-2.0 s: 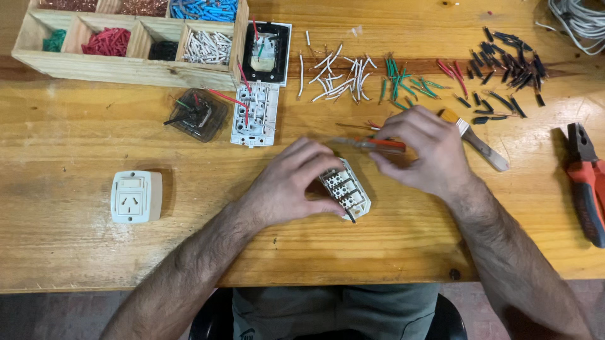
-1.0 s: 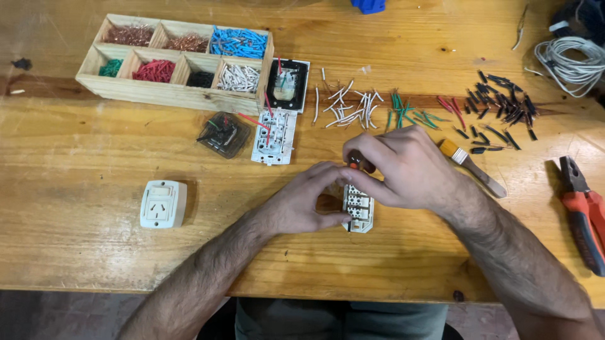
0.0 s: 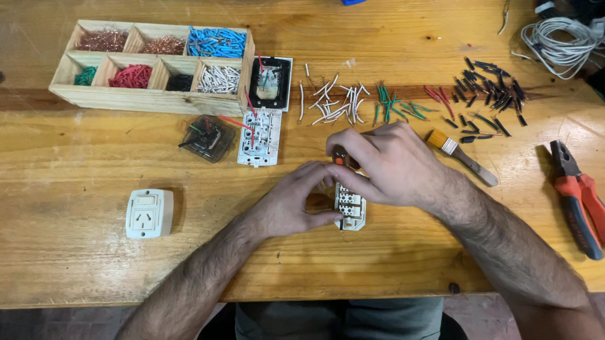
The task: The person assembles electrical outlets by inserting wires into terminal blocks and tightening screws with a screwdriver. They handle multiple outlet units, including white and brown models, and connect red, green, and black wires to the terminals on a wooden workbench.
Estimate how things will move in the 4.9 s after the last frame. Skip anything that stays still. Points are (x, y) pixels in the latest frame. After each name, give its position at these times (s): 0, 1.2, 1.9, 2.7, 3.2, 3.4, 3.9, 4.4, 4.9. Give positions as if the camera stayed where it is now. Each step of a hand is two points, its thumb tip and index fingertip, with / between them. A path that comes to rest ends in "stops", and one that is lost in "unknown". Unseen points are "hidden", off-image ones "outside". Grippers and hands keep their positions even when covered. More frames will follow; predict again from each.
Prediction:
orange-handled screwdriver: (339, 161) (342, 169) (342, 168) (340, 167) (339, 166) (340, 174) (345, 169) (339, 171) (340, 171)
right hand: (333, 168)/(331, 148) (337, 178)/(315, 160) (341, 177)/(318, 155) (333, 181)/(330, 165) (335, 172)/(325, 159) (353, 173)/(324, 168) (337, 188)/(331, 154) (334, 184)/(326, 161) (337, 184)/(326, 160)

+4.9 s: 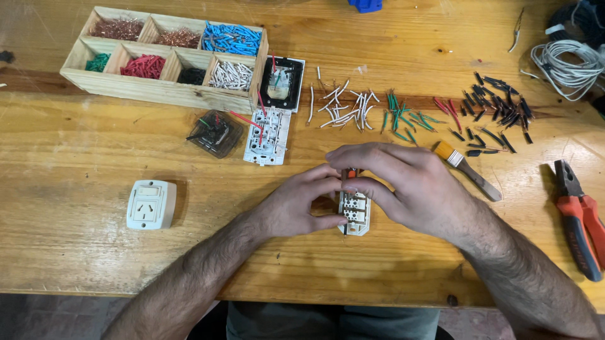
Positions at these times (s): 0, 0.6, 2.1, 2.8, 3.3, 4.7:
white triple switch module: (355, 208) (355, 208) (359, 220) (360, 222) (359, 220) (359, 216)
orange-handled screwdriver: (351, 174) (351, 177) hidden (371, 179) hidden hidden
short black wire with stripped copper end: (345, 229) (345, 229) (356, 233) stops
left hand: (346, 222)/(353, 191) (347, 222)/(354, 192) (349, 210)/(353, 193) (344, 211)/(351, 195) (348, 212)/(351, 196) (340, 210)/(344, 198)
right hand: (346, 187)/(338, 162) (343, 190)/(329, 164) (338, 212)/(324, 195) (340, 214)/(330, 188) (346, 205)/(329, 184) (341, 216)/(336, 201)

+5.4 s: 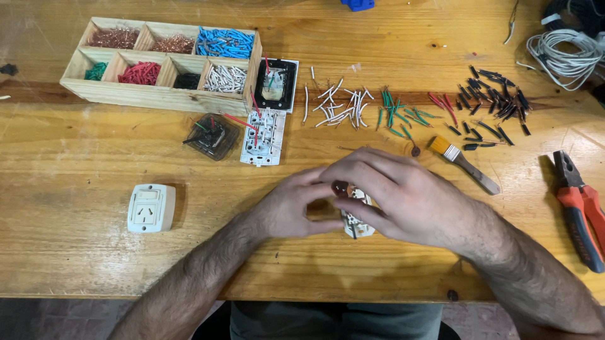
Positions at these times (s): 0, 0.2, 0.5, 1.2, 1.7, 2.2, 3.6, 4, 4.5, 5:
white triple switch module: (356, 210) (361, 209) (363, 206) (354, 197) (354, 199) (340, 180) stops
orange-handled screwdriver: (342, 190) (337, 194) (344, 189) (345, 185) (345, 183) (365, 174) (365, 179) (369, 173) (370, 172) (365, 173)
short black wire with stripped copper end: (354, 231) (365, 230) (362, 221) hidden hidden (338, 205) stops
left hand: (346, 224)/(350, 193) (350, 257)/(350, 194) (369, 232)/(363, 190) (362, 214)/(358, 173) (358, 232)/(351, 169) (351, 222)/(347, 160) (351, 217)/(344, 157) stops
right hand: (333, 204)/(325, 179) (335, 205)/(322, 185) (338, 199)/(325, 183) (339, 186)/(324, 174) (340, 193)/(326, 174) (353, 183)/(351, 160) (375, 188)/(367, 178) (359, 174)/(362, 155) (350, 174)/(387, 153) (361, 171)/(366, 155)

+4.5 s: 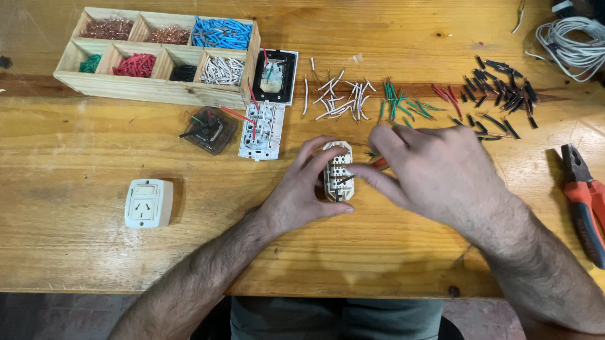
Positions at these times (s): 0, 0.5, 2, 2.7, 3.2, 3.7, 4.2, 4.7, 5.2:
white triple switch module: (338, 172) (338, 172) (340, 180) (346, 182) (352, 183) (354, 181) (351, 176) (351, 175) (341, 172)
orange-handled screwdriver: (372, 166) (367, 168) (347, 124) stops
short black wire with stripped copper end: (337, 195) (337, 196) (340, 203) hidden hidden hidden hidden (376, 184) (381, 179)
left hand: (351, 212)/(345, 152) (351, 212)/(345, 152) (354, 231)/(336, 153) (338, 188)/(331, 162) (331, 182)/(329, 173) (329, 179)/(333, 176) (327, 180)/(332, 177) (342, 197)/(344, 161) (335, 185)/(334, 163)
right hand: (351, 169)/(390, 147) (363, 166)/(368, 149) (354, 134)/(353, 121) (339, 205)/(344, 168) (342, 201)/(344, 168) (349, 195)/(347, 171) (352, 187)/(344, 172) (372, 189)/(383, 177) (382, 186)/(390, 184)

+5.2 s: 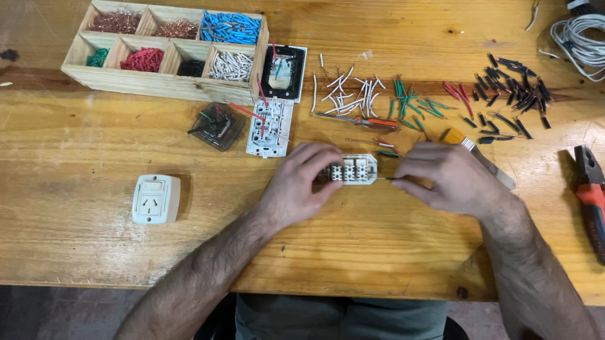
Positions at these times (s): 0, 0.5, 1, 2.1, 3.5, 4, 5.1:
short black wire with stripped copper end: (390, 178) (418, 168) (394, 183) (377, 178) (381, 171) (381, 172) (385, 168)
left hand: (342, 184)/(343, 161) (344, 184)/(339, 158) (348, 182)/(351, 177) (340, 173)/(341, 172) (321, 157)/(331, 162) (342, 177)/(327, 184) (339, 169)/(339, 167)
right hand: (391, 185)/(399, 184) (417, 168)/(419, 171) (389, 186)/(387, 183) (385, 176)/(384, 182) (380, 170)/(383, 170) (382, 172)/(382, 171) (381, 171)/(379, 167)

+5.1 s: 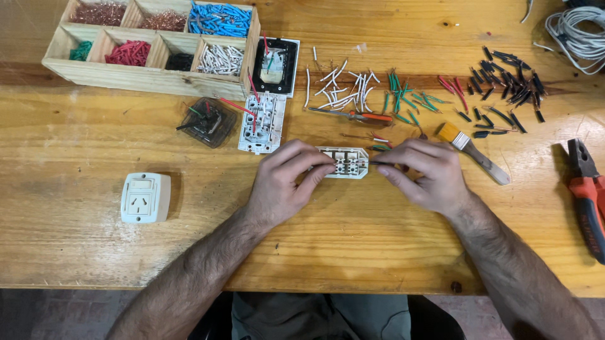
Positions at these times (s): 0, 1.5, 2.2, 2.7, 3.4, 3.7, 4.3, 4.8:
white triple switch module: (340, 162) (344, 171) (343, 184) (346, 181) (347, 178) (347, 175) stops
left hand: (332, 164)/(332, 163) (338, 186)/(337, 155) (345, 187)/(343, 155) (349, 196)/(345, 156) (342, 182)/(342, 154) (336, 176)/(340, 157) (339, 186)/(330, 150) (342, 183)/(339, 161)
right hand: (375, 166)/(373, 162) (359, 185)/(362, 153) (376, 197)/(361, 169) (357, 191)/(361, 167) (357, 186)/(360, 168) (361, 178)/(358, 161) (358, 194)/(357, 159) (357, 191)/(353, 158)

